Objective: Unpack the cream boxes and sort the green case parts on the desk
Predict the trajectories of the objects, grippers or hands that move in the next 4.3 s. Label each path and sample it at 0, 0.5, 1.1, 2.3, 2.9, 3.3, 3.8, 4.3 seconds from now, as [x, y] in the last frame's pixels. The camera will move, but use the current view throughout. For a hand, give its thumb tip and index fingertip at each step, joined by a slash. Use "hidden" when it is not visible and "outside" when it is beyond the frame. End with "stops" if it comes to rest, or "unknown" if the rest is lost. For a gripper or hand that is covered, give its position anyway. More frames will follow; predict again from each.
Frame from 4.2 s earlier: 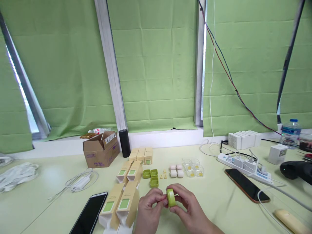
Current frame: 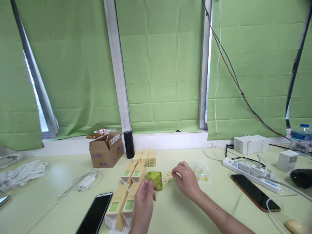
green square plastic lid: [154, 179] [150, 179] [153, 180] [150, 185] stops
small yellow plastic clip: [172, 174] [168, 174] [165, 174] stops
left hand: [153, 181]/[154, 185] [150, 179]/[149, 183] [152, 182]/[152, 185] [143, 185]/[146, 190] [146, 186]/[147, 190] [145, 184]/[147, 191] [153, 192]/[157, 196] [162, 205]/[164, 196]
right hand: [176, 173]/[172, 176] [166, 173]/[165, 174] [175, 197]/[172, 199] [176, 216]/[171, 215] stops

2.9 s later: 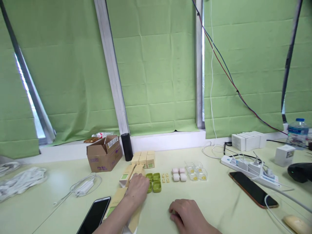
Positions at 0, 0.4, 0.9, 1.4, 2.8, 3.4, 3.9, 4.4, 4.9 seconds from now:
cream box with green label: [143, 161] [143, 161] [143, 161] [143, 161] [143, 161] [143, 161] [144, 157] [169, 170] [173, 197]
left hand: [145, 188]/[145, 193] [144, 186]/[146, 193] [151, 194]/[155, 198] [161, 207]/[163, 198] [140, 169]/[145, 168] [149, 164]/[149, 155] [155, 164]/[153, 158] [163, 172]/[165, 164] [170, 192]/[168, 185]
right hand: [175, 218]/[169, 216] [175, 219]/[169, 216] [176, 219]/[169, 216] [176, 219]/[170, 217] [177, 220]/[170, 216] [176, 219]/[169, 215] [175, 220]/[169, 215] [183, 205]/[178, 202] [182, 213]/[176, 184]

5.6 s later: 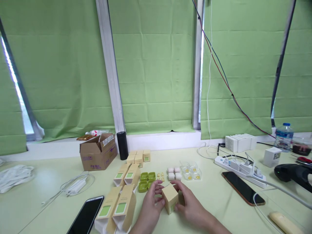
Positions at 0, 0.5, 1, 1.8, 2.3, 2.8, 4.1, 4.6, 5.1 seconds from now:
cream box with green label: [170, 198] [169, 192] [169, 197] [167, 193] [167, 191] [167, 192] [170, 191] [167, 189] [165, 188]
left hand: [165, 201]/[163, 184] [158, 198]/[159, 188] [155, 209]/[159, 189] [157, 200]/[164, 186] [160, 199]/[169, 190] [164, 198]/[169, 189] [166, 200]/[165, 181] [164, 198]/[162, 178] [163, 196]/[159, 177]
right hand: [178, 208]/[170, 184] [183, 198]/[174, 182] [183, 198]/[174, 182] [178, 193]/[174, 185] [177, 201]/[175, 182] [176, 202]/[172, 183] [187, 181]/[187, 172] [183, 195]/[170, 185] [182, 201]/[171, 194]

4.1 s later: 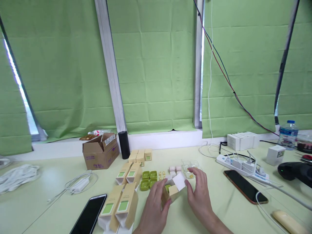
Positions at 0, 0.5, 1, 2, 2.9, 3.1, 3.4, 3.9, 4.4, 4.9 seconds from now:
cream box with green label: [171, 189] [168, 188] [166, 186] [170, 193] [164, 182] [158, 179] [156, 179] [159, 178] [162, 183] [170, 190]
clear case with green lid: hidden hidden [166, 187] [174, 193] [180, 184] [180, 184] [178, 189] [177, 194] [177, 198] [177, 198]
left hand: [167, 199]/[166, 180] [166, 196]/[163, 177] [164, 194]/[160, 175] [164, 201]/[174, 183] [155, 189]/[161, 173] [153, 187]/[153, 171] [153, 189]/[150, 174] [153, 181]/[152, 173] [159, 184]/[160, 177] [161, 186]/[165, 178]
right hand: [188, 179]/[188, 171] [184, 193]/[171, 183] [183, 199]/[172, 193] [178, 192]/[175, 195] [186, 178]/[186, 184] [186, 177]/[186, 183] [181, 180]/[182, 187] [177, 186]/[178, 192] [177, 187]/[176, 183] [175, 190]/[172, 188]

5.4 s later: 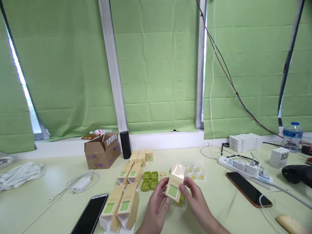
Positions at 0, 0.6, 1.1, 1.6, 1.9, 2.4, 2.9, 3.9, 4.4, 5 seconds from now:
left hand: [168, 197]/[168, 179] [168, 195]/[168, 179] [169, 197]/[167, 181] [169, 198]/[168, 182] [170, 204]/[168, 181] [170, 195]/[170, 179] [169, 199]/[168, 179] [169, 198]/[172, 183] [176, 201]/[168, 182] [171, 200]/[171, 183]
right hand: [180, 183]/[177, 184] [176, 190]/[175, 180] [175, 190]/[174, 182] [175, 191]/[174, 183] [177, 187]/[175, 183] [177, 186]/[175, 184] [177, 188]/[175, 185] [180, 186]/[174, 183] unknown

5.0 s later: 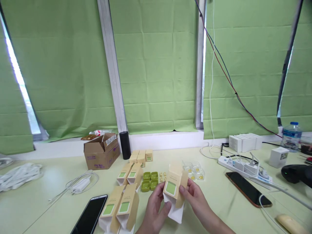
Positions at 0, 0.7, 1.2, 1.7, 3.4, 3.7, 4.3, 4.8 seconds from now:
cream box with green label: [175, 186] [175, 191] [170, 193] [174, 191] [164, 151] [166, 151] [170, 151] [173, 147]
left hand: [170, 201]/[170, 183] [172, 195]/[173, 189] [152, 193]/[162, 193] [158, 192]/[165, 196] [163, 150]/[160, 150] unknown
right hand: [181, 186]/[175, 178] [178, 188]/[175, 183] [180, 188]/[180, 178] [179, 190]/[179, 173] unknown

